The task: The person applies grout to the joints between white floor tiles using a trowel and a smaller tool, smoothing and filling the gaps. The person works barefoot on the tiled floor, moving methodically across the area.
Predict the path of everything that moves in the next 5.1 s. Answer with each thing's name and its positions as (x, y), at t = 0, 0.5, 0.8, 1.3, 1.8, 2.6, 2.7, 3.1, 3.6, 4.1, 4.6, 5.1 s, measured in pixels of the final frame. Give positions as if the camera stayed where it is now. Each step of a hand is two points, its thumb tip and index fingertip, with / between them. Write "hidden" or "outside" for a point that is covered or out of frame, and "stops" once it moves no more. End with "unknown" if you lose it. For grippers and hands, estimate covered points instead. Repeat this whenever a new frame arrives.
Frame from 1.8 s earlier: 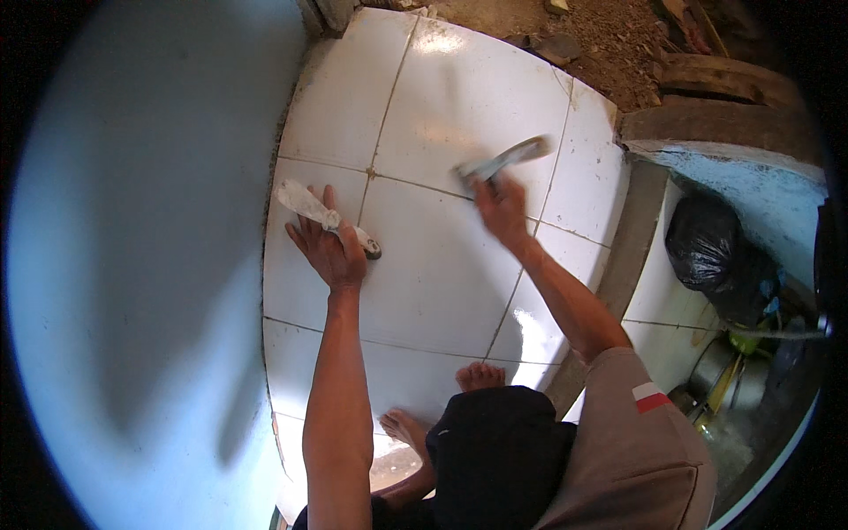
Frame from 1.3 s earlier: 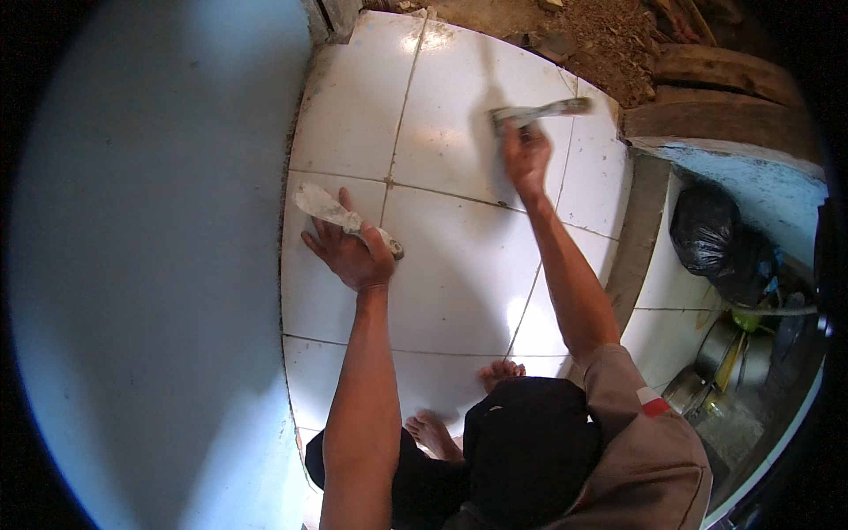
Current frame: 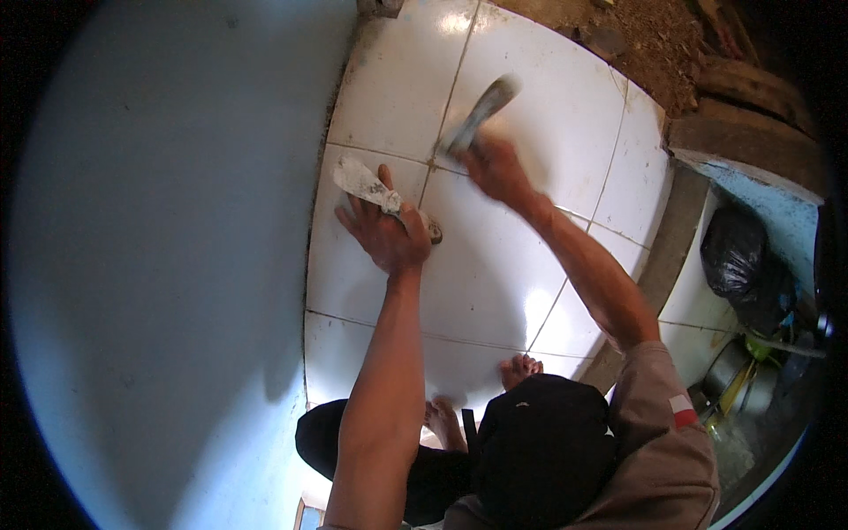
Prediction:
metal scraper with a worn gray-brown handle: (477, 119) (616, 121) (568, 109) (632, 89) (626, 63) (544, 11) (569, 16) (546, 2) (566, 29) (560, 60) (579, 73) (624, 79)
right hand: (463, 141)/(464, 131) (580, 116)/(577, 120) (547, 120)/(551, 116) (587, 87)/(590, 90) (583, 57)/(587, 57) (514, 24)/(522, 30) (518, 17)/(525, 25) (500, 13)/(506, 16) (524, 44)/(523, 42) (508, 86)/(510, 87) (532, 89)/(532, 94) (577, 75)/(575, 85)

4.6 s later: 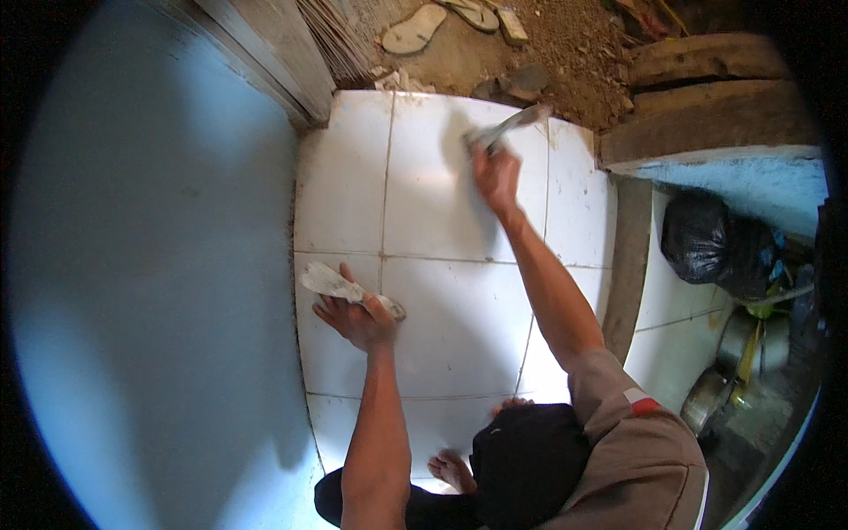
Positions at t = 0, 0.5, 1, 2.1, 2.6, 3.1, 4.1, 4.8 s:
metal scraper with a worn gray-brown handle: (505, 127) (549, 117) (489, 127) (394, 62) (396, 64) (387, 65) (397, 104) (403, 200)
putty knife with a white-crusted blade: (352, 291) (360, 288) stops
right hand: (465, 157)/(468, 160) (505, 129)/(507, 137) (445, 159)/(448, 158) (368, 96)/(380, 97) (367, 95)/(380, 95) (365, 94)/(374, 97) (379, 146)/(388, 141) (393, 216)/(402, 212)

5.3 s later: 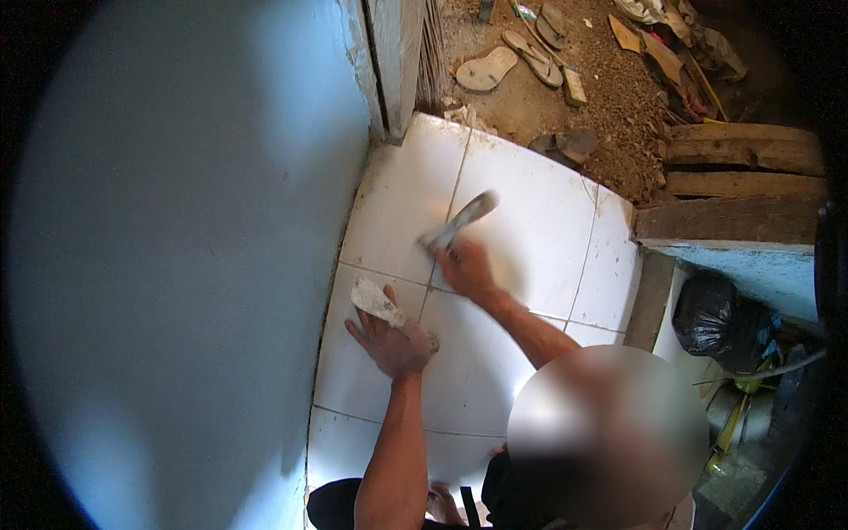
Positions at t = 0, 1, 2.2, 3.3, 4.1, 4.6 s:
metal scraper with a worn gray-brown handle: (456, 224) (424, 193) (390, 164) (420, 133) (418, 126) (403, 133)
right hand: (427, 266)/(430, 261) (396, 230)/(406, 230) (382, 189)/(389, 182) (394, 151)/(399, 150) (391, 148)/(398, 149) (386, 152)/(393, 152)

